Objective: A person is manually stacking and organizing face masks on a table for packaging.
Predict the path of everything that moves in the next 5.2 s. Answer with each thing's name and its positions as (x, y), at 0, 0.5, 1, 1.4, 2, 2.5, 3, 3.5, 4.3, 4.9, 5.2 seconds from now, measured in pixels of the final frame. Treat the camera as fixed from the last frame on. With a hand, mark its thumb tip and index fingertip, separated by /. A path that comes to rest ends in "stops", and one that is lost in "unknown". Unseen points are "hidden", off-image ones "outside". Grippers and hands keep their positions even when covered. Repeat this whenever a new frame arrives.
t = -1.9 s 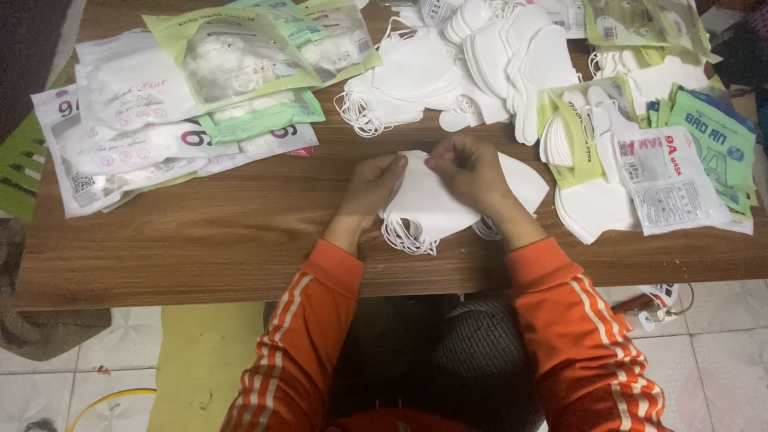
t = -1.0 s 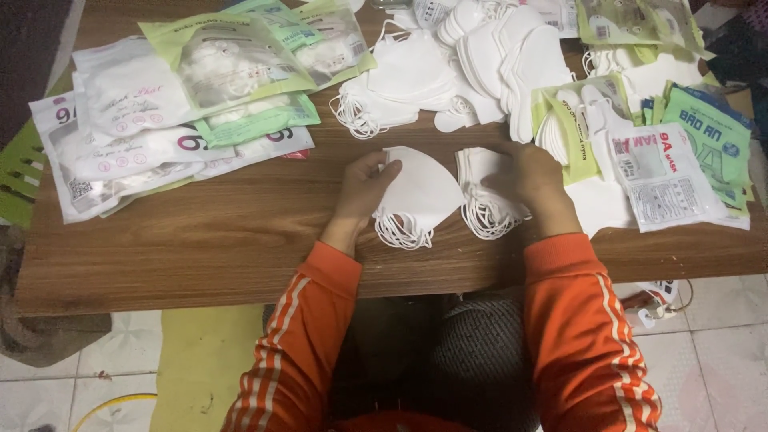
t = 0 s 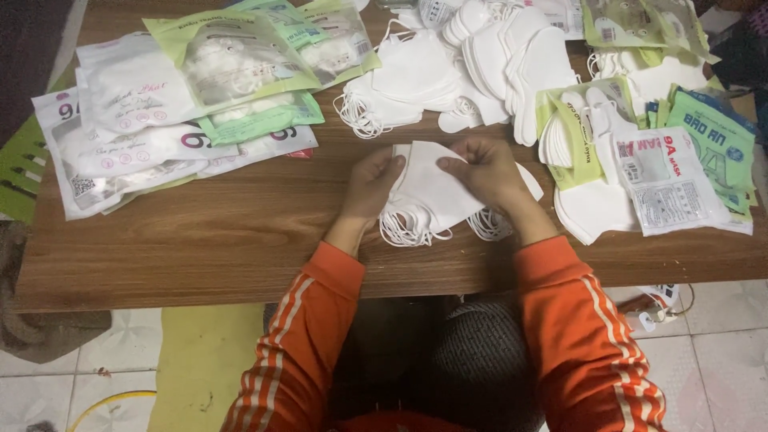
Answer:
stack of white face masks: (412, 198) (422, 197) (362, 157) (372, 161) (385, 163) (358, 145) (362, 146) (365, 143) (345, 89) stops
stack of white face masks: hidden hidden (407, 197) (407, 197) (407, 197) (420, 143) (424, 187) (437, 164) (353, 183) (364, 186) (362, 189)
white folded face mask: hidden hidden (511, 173) (511, 173) (511, 173) (511, 173) (511, 173) (478, 178) (444, 183) (448, 168) (404, 157)
left hand: (402, 157)/(406, 147) (413, 164)/(413, 151) (354, 137)/(360, 127) (354, 138)/(357, 128) (354, 141)/(354, 131) (339, 130)/(336, 111) (357, 134)/(361, 121) (367, 125)/(365, 123) (346, 151)/(346, 157) (353, 155)/(350, 159) (359, 159)/(361, 163)
right hand: (438, 162)/(443, 160) (426, 166)/(433, 160) (411, 184)/(421, 157) (413, 193)/(416, 175) (512, 160)/(532, 127) (438, 127)/(441, 115) (434, 189)/(445, 152) (454, 167)/(463, 159) (449, 203)/(461, 163) (477, 169)/(487, 157) (440, 178)/(462, 158)

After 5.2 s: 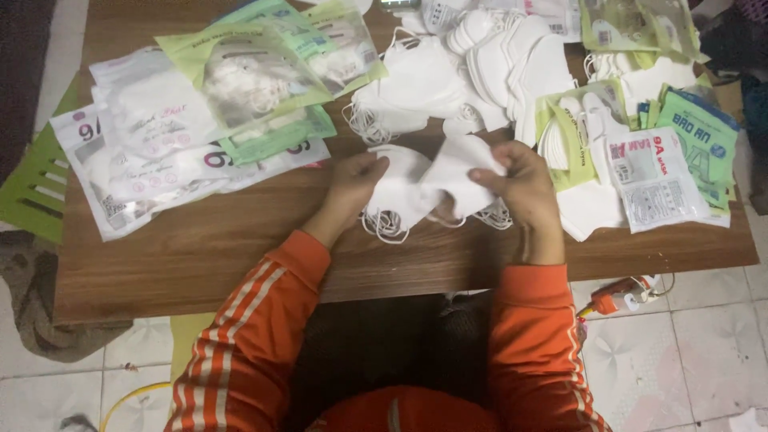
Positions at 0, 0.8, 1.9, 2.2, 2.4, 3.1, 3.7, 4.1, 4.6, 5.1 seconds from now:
stack of white face masks: (397, 190) (418, 179) (409, 176) (416, 181) (422, 179) (421, 180) (415, 180) (414, 183) (423, 182) (424, 181)
white folded face mask: (462, 174) (416, 185) hidden hidden hidden hidden hidden hidden hidden hidden
white folded face mask: hidden (503, 176) (476, 156) (420, 184) (414, 186) hidden hidden hidden hidden hidden
white folded face mask: hidden hidden hidden (505, 169) (505, 169) (481, 174) (485, 160) (425, 184) (416, 189) hidden
white folded face mask: hidden hidden hidden hidden hidden hidden hidden (506, 171) (506, 171) (484, 176)
left hand: (385, 157)/(385, 159) (396, 161)/(400, 161) (380, 152)/(384, 156) (391, 157)/(396, 161) (389, 153)/(395, 159) (388, 157)/(391, 160) (385, 156)/(389, 161) (392, 158)/(395, 161) stops
right hand: (467, 176)/(487, 155) (413, 192)/(427, 177) (500, 154)/(503, 149) (434, 176)/(440, 175) (432, 177)/(439, 179) (485, 176)/(501, 156) (505, 147)/(509, 146) (433, 172)/(437, 170) (425, 178)/(429, 177) (495, 175)/(516, 151)

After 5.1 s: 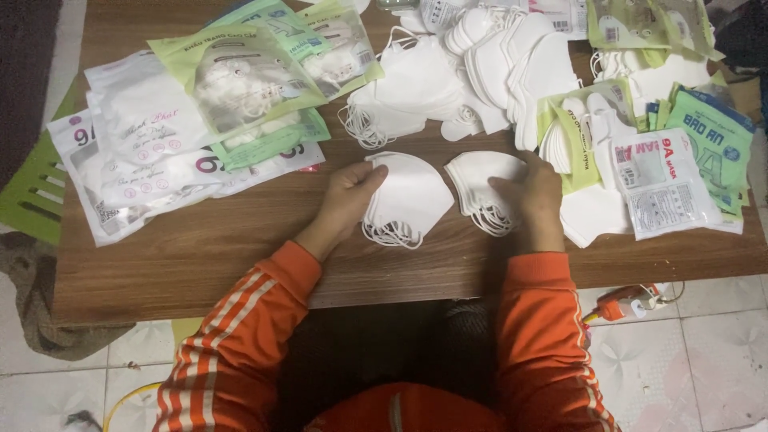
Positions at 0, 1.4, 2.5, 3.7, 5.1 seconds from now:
white folded face mask: (484, 181) (411, 181) hidden hidden hidden
white folded face mask: hidden (504, 180) (483, 182) (405, 186) hidden
white folded face mask: hidden hidden hidden (497, 181) (482, 187)
left hand: (389, 168)/(391, 168) (379, 157)/(382, 158) (379, 167)/(378, 159) (389, 161)/(395, 166) (377, 158)/(379, 161)
right hand: (496, 179)/(517, 155) (430, 166)/(442, 166) (490, 181)/(513, 157) (410, 179)/(425, 163) (505, 179)/(515, 157)

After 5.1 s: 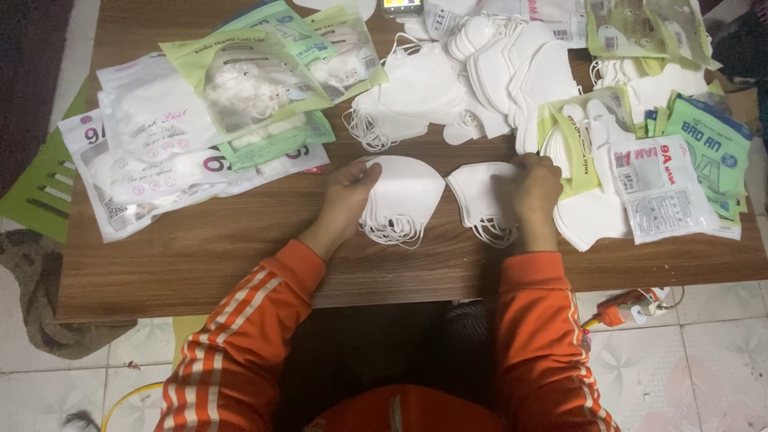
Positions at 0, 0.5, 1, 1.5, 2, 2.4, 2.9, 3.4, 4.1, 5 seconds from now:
white folded face mask: (482, 192) (477, 175) (413, 190) (417, 186) (409, 191) (411, 191) hidden hidden hidden hidden
white folded face mask: hidden hidden (505, 194) (505, 194) (505, 194) (505, 194) (481, 194) (488, 181) (417, 185) hidden
white folded face mask: hidden hidden hidden hidden hidden hidden hidden hidden (506, 195) (481, 196)
right hand: (505, 184)/(514, 163) (511, 150)/(514, 151) (440, 164)/(447, 165) (441, 163)/(448, 165) (437, 165)/(443, 166) (441, 166)/(449, 161) (486, 191)/(504, 162) (503, 170)/(517, 163) (427, 174)/(440, 170) (486, 192)/(506, 162)

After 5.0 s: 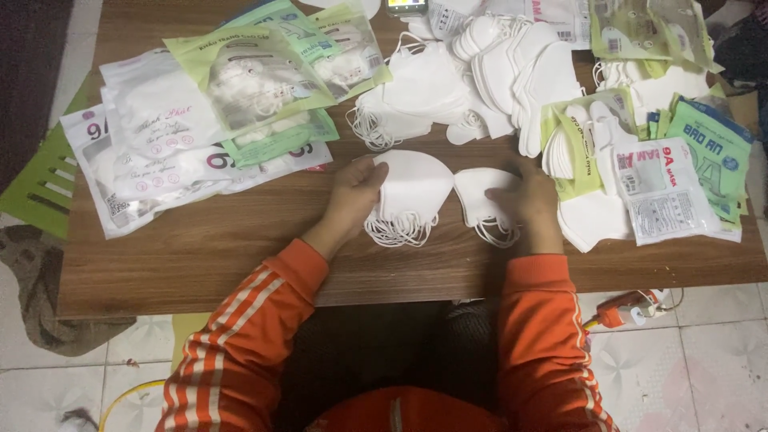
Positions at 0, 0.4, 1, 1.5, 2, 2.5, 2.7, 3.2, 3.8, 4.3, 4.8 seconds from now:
white folded face mask: (484, 196) (480, 196) (483, 193) (433, 187) (420, 193) hidden hidden hidden hidden hidden hidden
white folded face mask: hidden hidden hidden (511, 190) (511, 190) (485, 193) (483, 193) (488, 177) (422, 187) (414, 192) hidden
white folded face mask: hidden hidden hidden hidden hidden hidden hidden hidden (506, 196) (506, 196) (481, 197)
left hand: (389, 160)/(394, 169) (383, 166)/(375, 146) (383, 173)/(388, 159) (395, 168)/(396, 161) (395, 164)/(399, 169) (377, 153)/(379, 157) (378, 156)/(379, 157) (378, 158)/(378, 159) (386, 159)/(392, 162) (385, 160)/(388, 161) (384, 159)/(388, 157)
right hand: (488, 192)/(508, 162) (494, 189)/(509, 169) (502, 180)/(509, 173) (448, 170)/(463, 160) (435, 173)/(448, 164) (499, 187)/(511, 164) (499, 189)/(515, 169) (518, 152)/(528, 154) (446, 164)/(456, 164) (438, 170)/(447, 169) (492, 187)/(510, 167)

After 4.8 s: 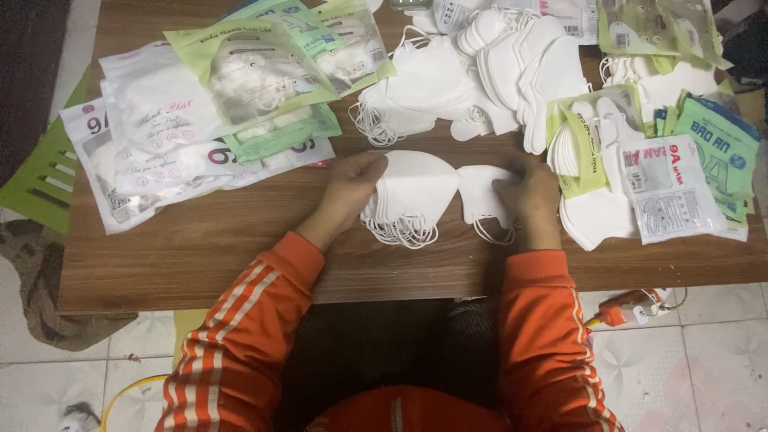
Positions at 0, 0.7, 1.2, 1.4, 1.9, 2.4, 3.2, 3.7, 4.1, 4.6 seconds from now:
white folded face mask: (485, 194) (490, 174) (444, 176) (428, 182) (424, 185) hidden hidden hidden hidden hidden
white folded face mask: hidden hidden (509, 168) (509, 168) (509, 168) (485, 172) (490, 170) (431, 178) (422, 179) hidden
left hand: (387, 156)/(390, 154) (387, 155)/(391, 154) (392, 157)/(396, 157) (392, 158)/(395, 158) (394, 157)/(395, 157) (391, 157)/(392, 155) (385, 166)/(393, 154) (395, 160)/(398, 155) (393, 156)/(395, 160) (377, 146)/(370, 141)
right hand: (496, 184)/(514, 164) (512, 162)/(523, 156) (460, 158)/(468, 158) (442, 163)/(451, 162) (440, 167)/(449, 166) (491, 163)/(498, 159) (507, 170)/(519, 163) (433, 172)/(447, 159) (425, 165)/(441, 160) (465, 155)/(470, 151)

